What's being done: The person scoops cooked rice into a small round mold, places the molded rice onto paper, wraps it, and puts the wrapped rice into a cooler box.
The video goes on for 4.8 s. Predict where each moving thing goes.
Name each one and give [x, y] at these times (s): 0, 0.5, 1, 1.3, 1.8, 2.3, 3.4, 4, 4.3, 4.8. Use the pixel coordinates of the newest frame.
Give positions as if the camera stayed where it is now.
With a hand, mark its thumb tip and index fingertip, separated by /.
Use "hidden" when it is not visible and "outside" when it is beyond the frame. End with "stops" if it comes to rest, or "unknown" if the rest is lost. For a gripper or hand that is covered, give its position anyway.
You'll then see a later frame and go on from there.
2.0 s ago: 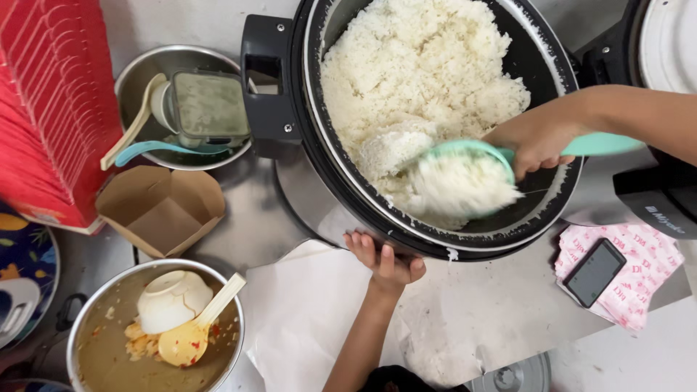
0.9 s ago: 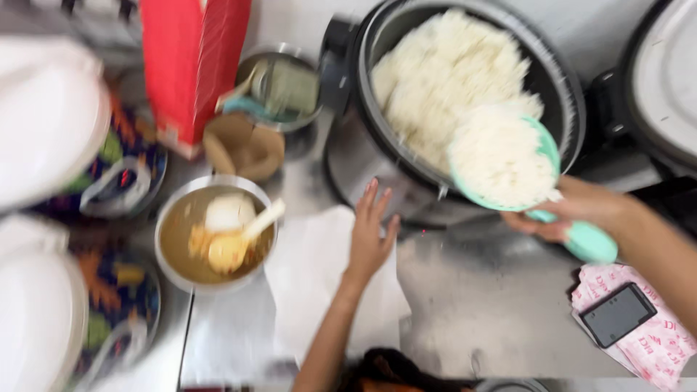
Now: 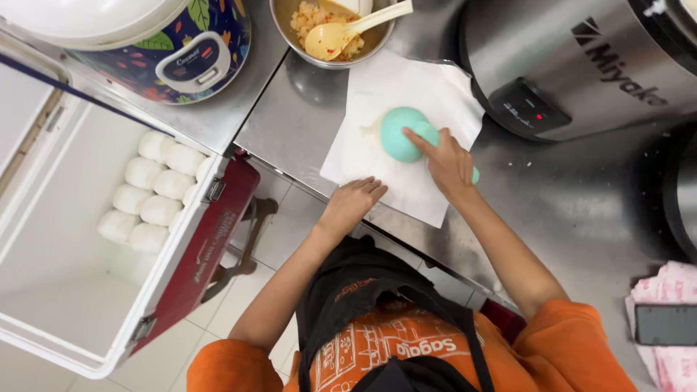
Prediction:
mint green rice mold scoop: [412, 137] [527, 196] [525, 189] stops
molded rice portion: [485, 109] [402, 142] [402, 142] [402, 142] [402, 142] [402, 142] hidden hidden hidden hidden
white paper rice wrapper: [397, 142] [397, 142] [403, 137] [400, 137] [403, 140] [403, 156] [416, 163] [398, 171] [398, 165] [418, 156]
left hand: [369, 199]/[379, 188] [385, 194]/[387, 194] [368, 173]/[359, 145] [351, 165]/[330, 139] [372, 186]/[362, 160] [367, 217]/[389, 211] [411, 195]/[427, 173] [388, 184]/[386, 151] [396, 169]/[399, 157] [422, 191]/[398, 150]
right hand: [441, 149]/[413, 128] [464, 204]/[479, 174] [411, 203]/[407, 199] [414, 217]/[413, 214] [410, 200]/[414, 188] [477, 229]/[473, 220] [426, 190]/[428, 183] [434, 179]/[433, 160] [432, 183]/[437, 166] [437, 150]/[440, 137]

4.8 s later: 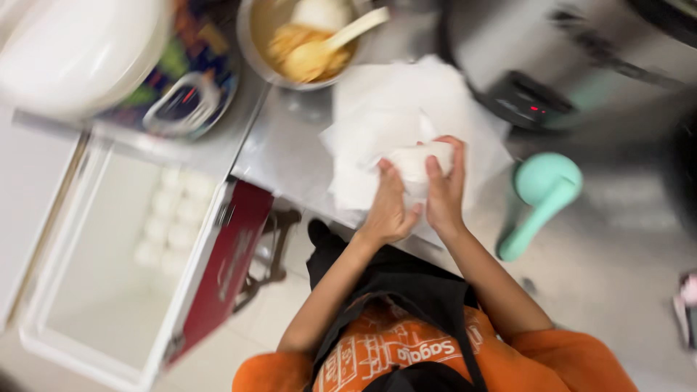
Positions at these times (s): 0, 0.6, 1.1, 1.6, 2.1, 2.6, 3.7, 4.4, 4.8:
mint green rice mold scoop: [544, 191] hidden hidden hidden [547, 216] [678, 230] [651, 17] [648, 61] [689, 23]
open silver Miyako rice cooker: [572, 60] [572, 60] [572, 60] [572, 60] [572, 60] [572, 60] outside [665, 34] [647, 46]
white paper rice wrapper: [419, 163] [248, 228] [250, 287] [258, 275] hidden hidden hidden hidden hidden
left hand: [422, 201]/[394, 160] [232, 238]/[221, 231] [214, 283]/[232, 290] [227, 275]/[236, 289] [193, 218]/[169, 219] [457, 131]/[450, 116] [605, 65]/[588, 26] [607, 61]/[589, 20] [604, 59]/[586, 20]
right hand: [431, 160]/[437, 145] [195, 240]/[208, 217] [222, 242]/[226, 239] [281, 236]/[280, 232] [527, 205]/[596, 196] [678, 220]/outside outside [687, 72]/[675, 48] outside

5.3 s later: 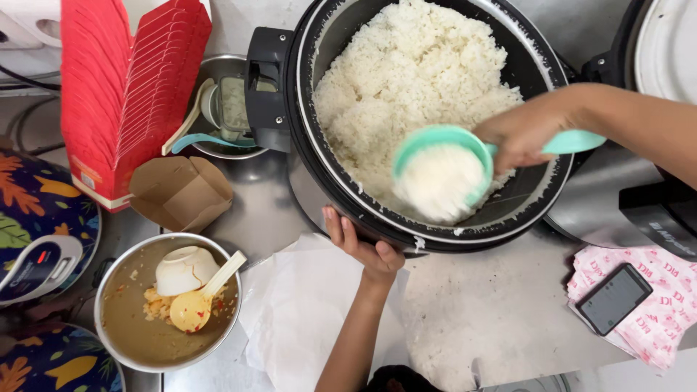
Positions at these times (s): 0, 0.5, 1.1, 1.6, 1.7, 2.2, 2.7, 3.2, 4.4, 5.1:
mint green rice mold scoop: [457, 166] [402, 170] [461, 183] [370, 313] [315, 329] [318, 315] [441, 283] stops
open silver Miyako rice cooker: [416, 125] [437, 113] [413, 144] stops
molded rice portion: [441, 180] [442, 181] [444, 184] [351, 320] [342, 320] [295, 320] [295, 320] [295, 320] [295, 320] hidden
white paper rice wrapper: [316, 314] [316, 314] [316, 314] [316, 314] [316, 314] [316, 314] [293, 309] [303, 304] [310, 296] [304, 317]
left hand: [382, 248]/[347, 219] [389, 232]/[351, 208] [376, 240]/[341, 219] outside/[318, 390] outside/[318, 391] outside/[318, 386] outside outside [279, 297]/[267, 285] [290, 357]/[290, 345]
right hand: [500, 178]/[472, 168] [431, 182]/[427, 157] [477, 249]/[501, 246] [371, 367]/[359, 327] [337, 366]/[299, 383] [344, 361]/[311, 370] outside [394, 363]/[393, 360] [315, 377]/[300, 371] [306, 369]/[299, 359]

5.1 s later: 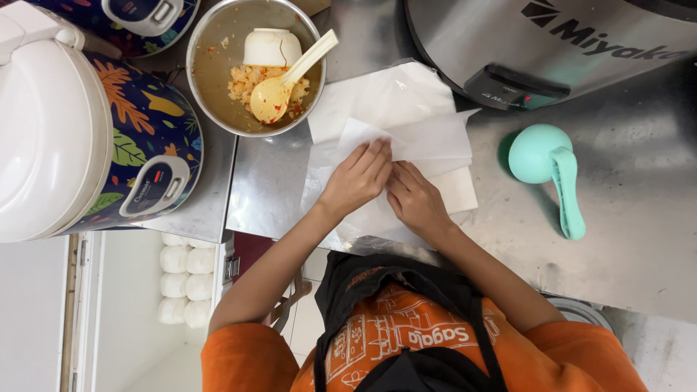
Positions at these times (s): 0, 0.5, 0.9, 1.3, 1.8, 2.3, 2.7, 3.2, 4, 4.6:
white paper rice wrapper: [387, 163] [390, 163] [398, 160] [399, 150] [399, 148] [346, 353] outside outside [153, 305] [144, 321]
left hand: [380, 165]/[385, 150] [383, 174]/[387, 155] [383, 187]/[382, 165] [369, 154]/[368, 113] [385, 173]/[371, 139] [374, 318]/[323, 234] [307, 353]/[293, 307] [222, 369]/[217, 365] [212, 253]/[202, 254] [242, 319]/[239, 301]
right hand: [390, 186]/[386, 173] [396, 184]/[392, 175] [411, 182]/[403, 161] [429, 147]/[421, 126] [405, 176]/[423, 119] [392, 295]/[410, 211] [322, 372]/[305, 310] [225, 358]/[223, 342] [302, 303]/[301, 295] [269, 322]/[264, 319]

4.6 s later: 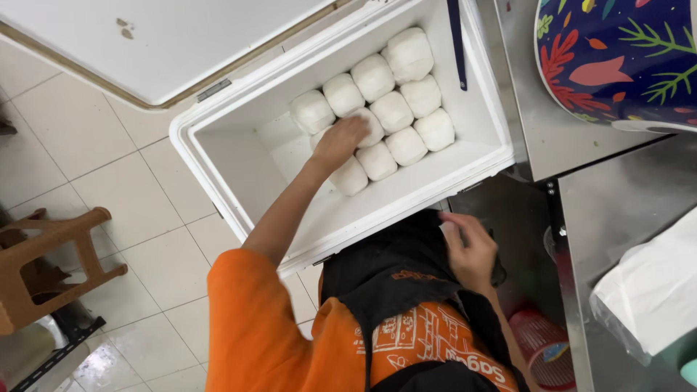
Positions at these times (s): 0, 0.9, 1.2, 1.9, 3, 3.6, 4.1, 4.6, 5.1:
mint green rice mold scoop: [689, 376] [689, 376] [689, 376] outside outside outside outside outside [657, 247]
left hand: [354, 145]/[369, 130] [345, 179]/[359, 154] [324, 158]/[313, 151] [646, 296]/[664, 301] outside outside outside [654, 291]/[669, 288] [552, 267]/[577, 266]
right hand: [444, 220]/[441, 211] [369, 190]/[358, 169] [612, 278]/[642, 275] outside outside outside outside outside [657, 274]/[674, 236]

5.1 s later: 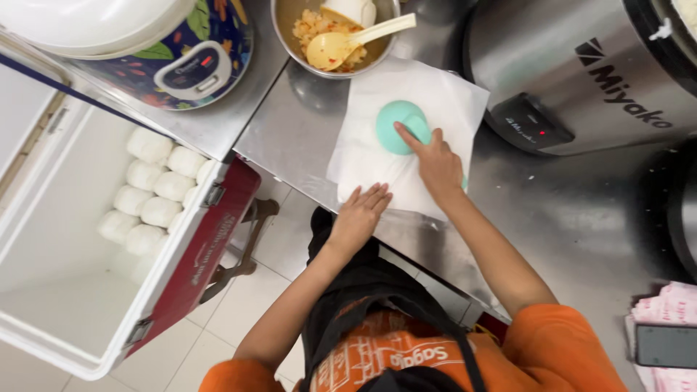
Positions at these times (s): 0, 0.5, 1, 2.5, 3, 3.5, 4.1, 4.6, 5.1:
mint green rice mold scoop: [405, 131] [541, 180] [540, 187] stops
molded rice portion: [533, 134] [425, 125] [425, 125] hidden hidden hidden hidden hidden hidden
white paper rice wrapper: [405, 139] [405, 139] [413, 143] [434, 145] [408, 150] [404, 146] [147, 190] [84, 169] hidden
left hand: [378, 206]/[390, 189] [340, 164]/[372, 148] [351, 228]/[363, 201] [392, 180]/[399, 157] [369, 168]/[364, 155] [372, 163]/[369, 141] [244, 191]/[241, 175] [119, 171]/[130, 189] [133, 173]/[121, 190]
right hand: [433, 144]/[401, 116] [530, 212]/[549, 176] [407, 239]/[412, 210] [405, 177]/[399, 168] [418, 161]/[413, 138] [413, 168]/[419, 135] [244, 184]/[243, 163] [275, 177]/[271, 172] [513, 164]/[543, 144]

